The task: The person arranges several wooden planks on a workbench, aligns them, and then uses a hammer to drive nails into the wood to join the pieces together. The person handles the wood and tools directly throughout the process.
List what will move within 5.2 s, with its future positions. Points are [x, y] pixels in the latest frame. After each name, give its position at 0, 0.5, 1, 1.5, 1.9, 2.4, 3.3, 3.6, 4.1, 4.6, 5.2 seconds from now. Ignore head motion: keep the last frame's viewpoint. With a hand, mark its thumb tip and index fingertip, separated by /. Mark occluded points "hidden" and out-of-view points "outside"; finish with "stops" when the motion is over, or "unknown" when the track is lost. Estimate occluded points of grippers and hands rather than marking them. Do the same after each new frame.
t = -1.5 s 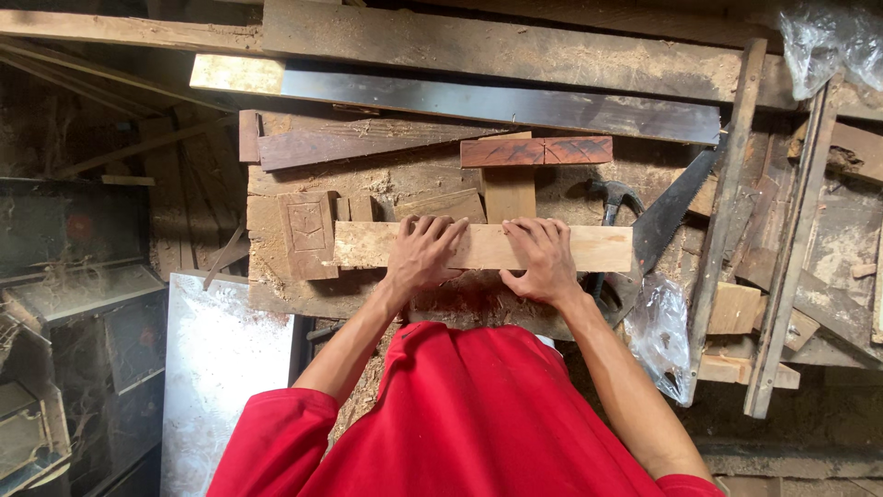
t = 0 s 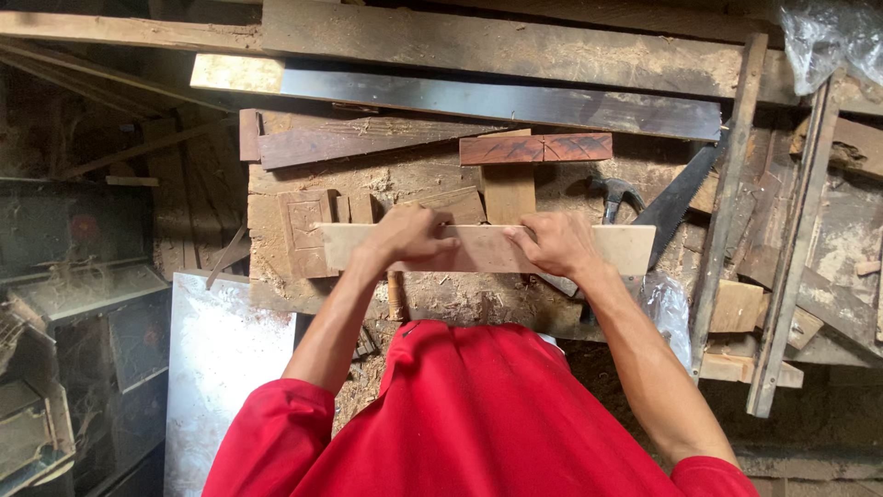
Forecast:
left hand: [453, 245]/[448, 232] [465, 248]/[451, 231] [466, 282]/[465, 226] [465, 277]/[466, 221] [466, 276]/[467, 219] [466, 275]/[466, 219] [466, 281]/[469, 217] [472, 274]/[469, 219] [474, 291]/[476, 246] [449, 274]/[455, 233] [384, 239]/[352, 207]
right hand: [508, 230]/[528, 235] [511, 281]/[509, 222] [518, 277]/[517, 225] [516, 275]/[517, 221] [517, 275]/[518, 223] [516, 275]/[517, 222] [641, 234]/[639, 225] [640, 252]/[632, 250] [585, 263]/[615, 249] [549, 267]/[561, 245] [533, 267]/[540, 242]

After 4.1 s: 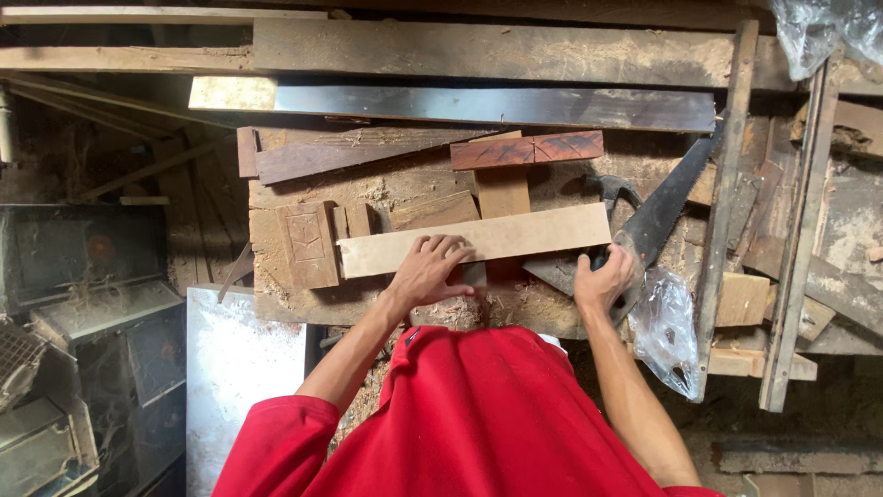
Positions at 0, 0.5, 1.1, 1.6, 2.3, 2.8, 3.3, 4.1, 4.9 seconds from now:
long pale wooden plank: [475, 240] [466, 241] [459, 249] [446, 254] [454, 250] [459, 249] [474, 247] [500, 241] [481, 244]
left hand: [472, 293]/[471, 249] [447, 279]/[450, 237] [381, 248]/[348, 219] [331, 246]/[285, 232] [406, 280]/[395, 252] [405, 277]/[396, 252] [416, 275]/[412, 243] [448, 261]/[441, 232] [454, 263]/[446, 239]
right hand: [583, 259]/[612, 243] [546, 265]/[556, 242] [530, 266]/[535, 241] [480, 271]/[476, 223] [488, 268]/[481, 226] [489, 267]/[483, 226] [493, 266]/[484, 224] [495, 259]/[486, 220] [493, 267]/[487, 226]

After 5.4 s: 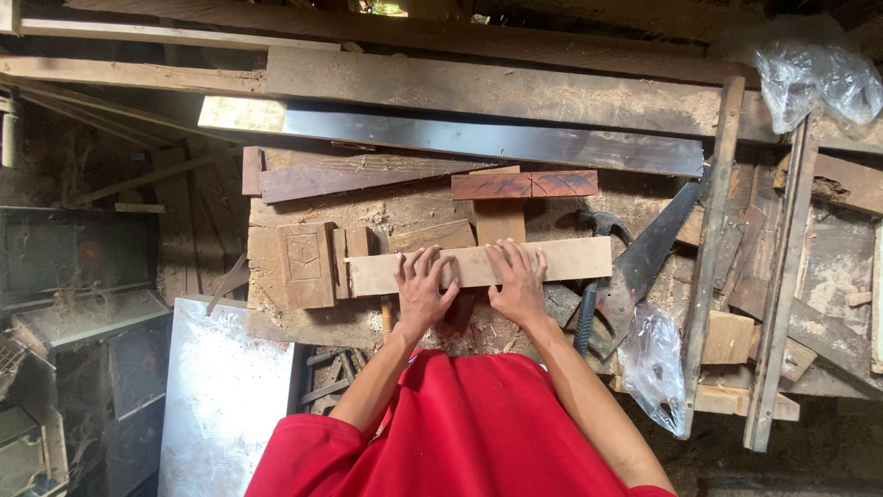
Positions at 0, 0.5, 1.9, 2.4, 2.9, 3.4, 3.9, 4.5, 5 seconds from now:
long pale wooden plank: [479, 266] [480, 270] [503, 217] [508, 231] stops
black claw hammer: [592, 280] [592, 280] [592, 280] [592, 280] [592, 280] [592, 280] [602, 279] [591, 311] [636, 336]
small grey block: [560, 302] [560, 302] hidden [528, 288] [525, 290] [518, 297] [489, 312] stops
small dark brown wooden block: [459, 311] [459, 311] [459, 311] [469, 296] [450, 286] [432, 298] stops
left hand: [456, 282]/[448, 257] [452, 268]/[443, 253] [434, 246]/[422, 224] [479, 314]/[467, 271] [456, 303]/[448, 269] [503, 319]/[515, 270] [482, 335]/[483, 285] [483, 338]/[491, 289] [482, 331]/[489, 282]
right hand: [495, 288]/[489, 247] [492, 287]/[489, 250] [513, 246]/[538, 228] [514, 308]/[538, 263] [502, 305]/[538, 266] [520, 310]/[536, 272] [585, 316]/[605, 305] [582, 327]/[577, 336] [586, 340]/[603, 345]

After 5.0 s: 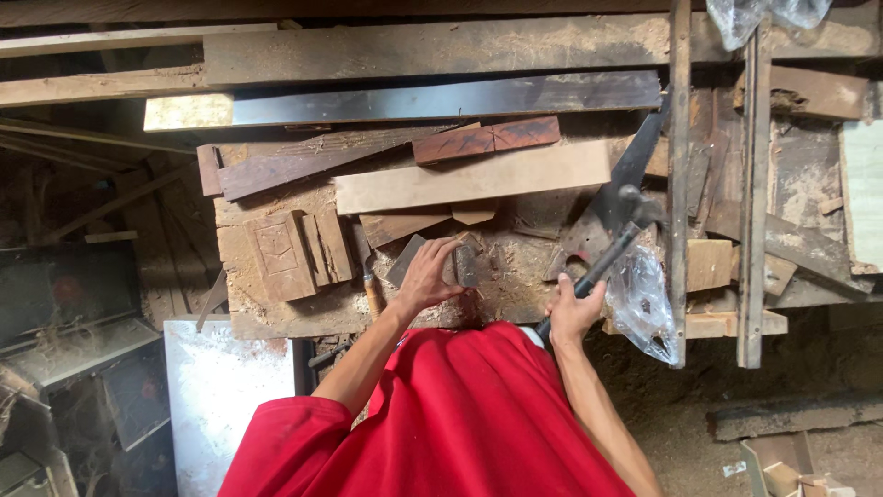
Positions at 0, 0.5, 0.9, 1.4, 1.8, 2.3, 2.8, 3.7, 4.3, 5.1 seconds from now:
black claw hammer: [607, 258] [524, 255] [508, 272] [503, 256] [523, 249] [518, 243] [517, 244] [518, 224] stops
clear plastic bag of nails: [642, 302] [642, 302] [642, 302] [642, 302] [642, 302] [642, 302] [642, 302] [642, 302] [576, 261] [570, 256]
small grey block: [465, 265] [456, 245] [452, 240] [440, 238] [444, 224] stops
left hand: [463, 290]/[460, 239] [463, 268]/[453, 220] [458, 263]/[446, 217] [455, 263]/[432, 212] [391, 289]/[368, 271] [385, 294]/[368, 269] [423, 284]/[414, 256] [543, 276]/[553, 250] [555, 271]/[567, 250] [584, 294]/[588, 284]
right hand: [563, 275]/[580, 277] [513, 288]/[525, 307] [510, 295]/[512, 295] [503, 287]/[519, 308] [513, 274]/[524, 285] [512, 269]/[522, 263] [510, 277]/[525, 253] [559, 288]/[577, 279] [555, 276]/[549, 271] [543, 277]/[532, 284]

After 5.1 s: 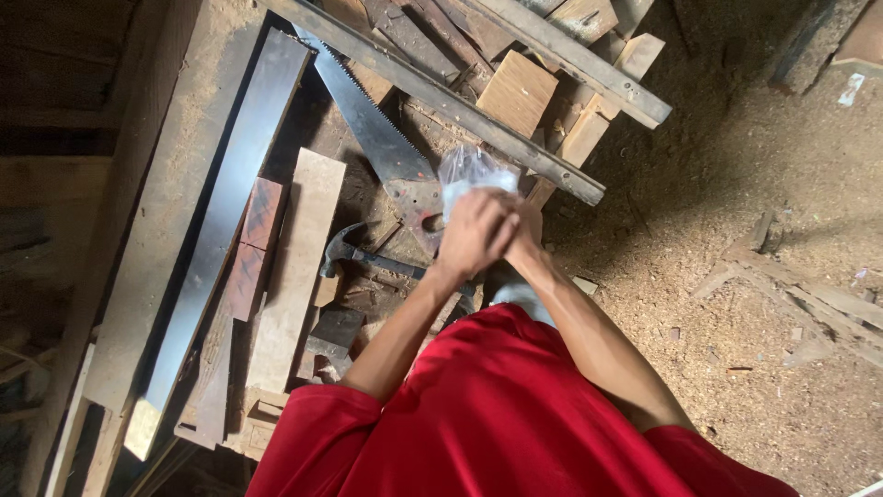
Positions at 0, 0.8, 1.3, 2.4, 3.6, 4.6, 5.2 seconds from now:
left hand: [510, 222]/[504, 210] [465, 214]/[457, 160] [472, 193]/[475, 172] [462, 186]/[459, 180] [461, 193]/[468, 176] [458, 171]/[451, 164] [425, 222]/[425, 212]
right hand: [491, 202]/[491, 217] [513, 203]/[503, 171] [491, 189]/[488, 177] [477, 190]/[477, 187] [485, 200]/[490, 189] [500, 183]/[496, 185] [504, 217]/[509, 215]

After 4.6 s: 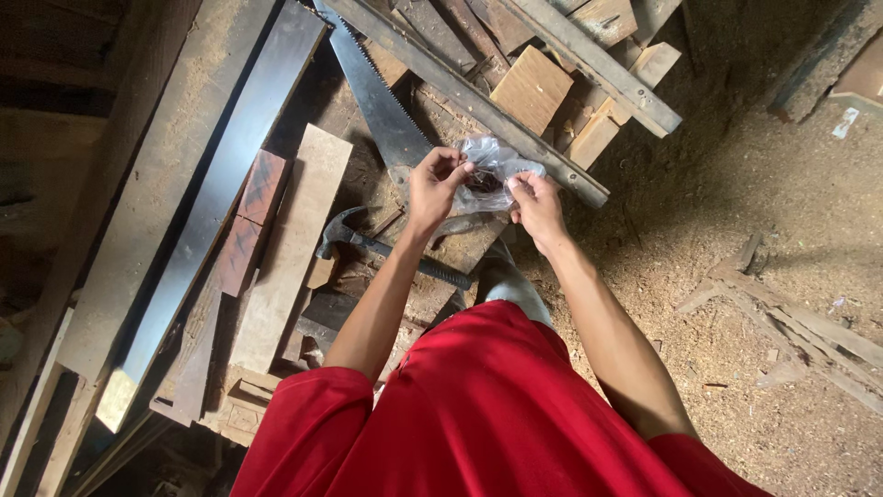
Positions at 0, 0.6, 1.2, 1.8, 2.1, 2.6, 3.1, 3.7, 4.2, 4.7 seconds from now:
thin rusty nail: hidden hidden hidden [321, 180] [318, 180] [319, 182] [319, 182] [319, 182] [312, 217] hidden
left hand: [471, 166]/[465, 158] [432, 215]/[433, 204] [307, 205]/[294, 199] [299, 202]/[290, 199] [286, 211]/[282, 199] [309, 214]/[312, 214] [310, 232]/[285, 222] [323, 311]/[297, 317] [323, 337]/[297, 345] [299, 324]/[273, 325]
right hand: [512, 182]/[507, 183] [514, 217]/[519, 215] [361, 185]/[365, 187] [330, 183]/[329, 174] [328, 182]/[334, 179] [340, 230]/[336, 220] [340, 159]/[343, 156] [329, 186]/[331, 179] [329, 221]/[322, 218] [333, 185]/[315, 159]

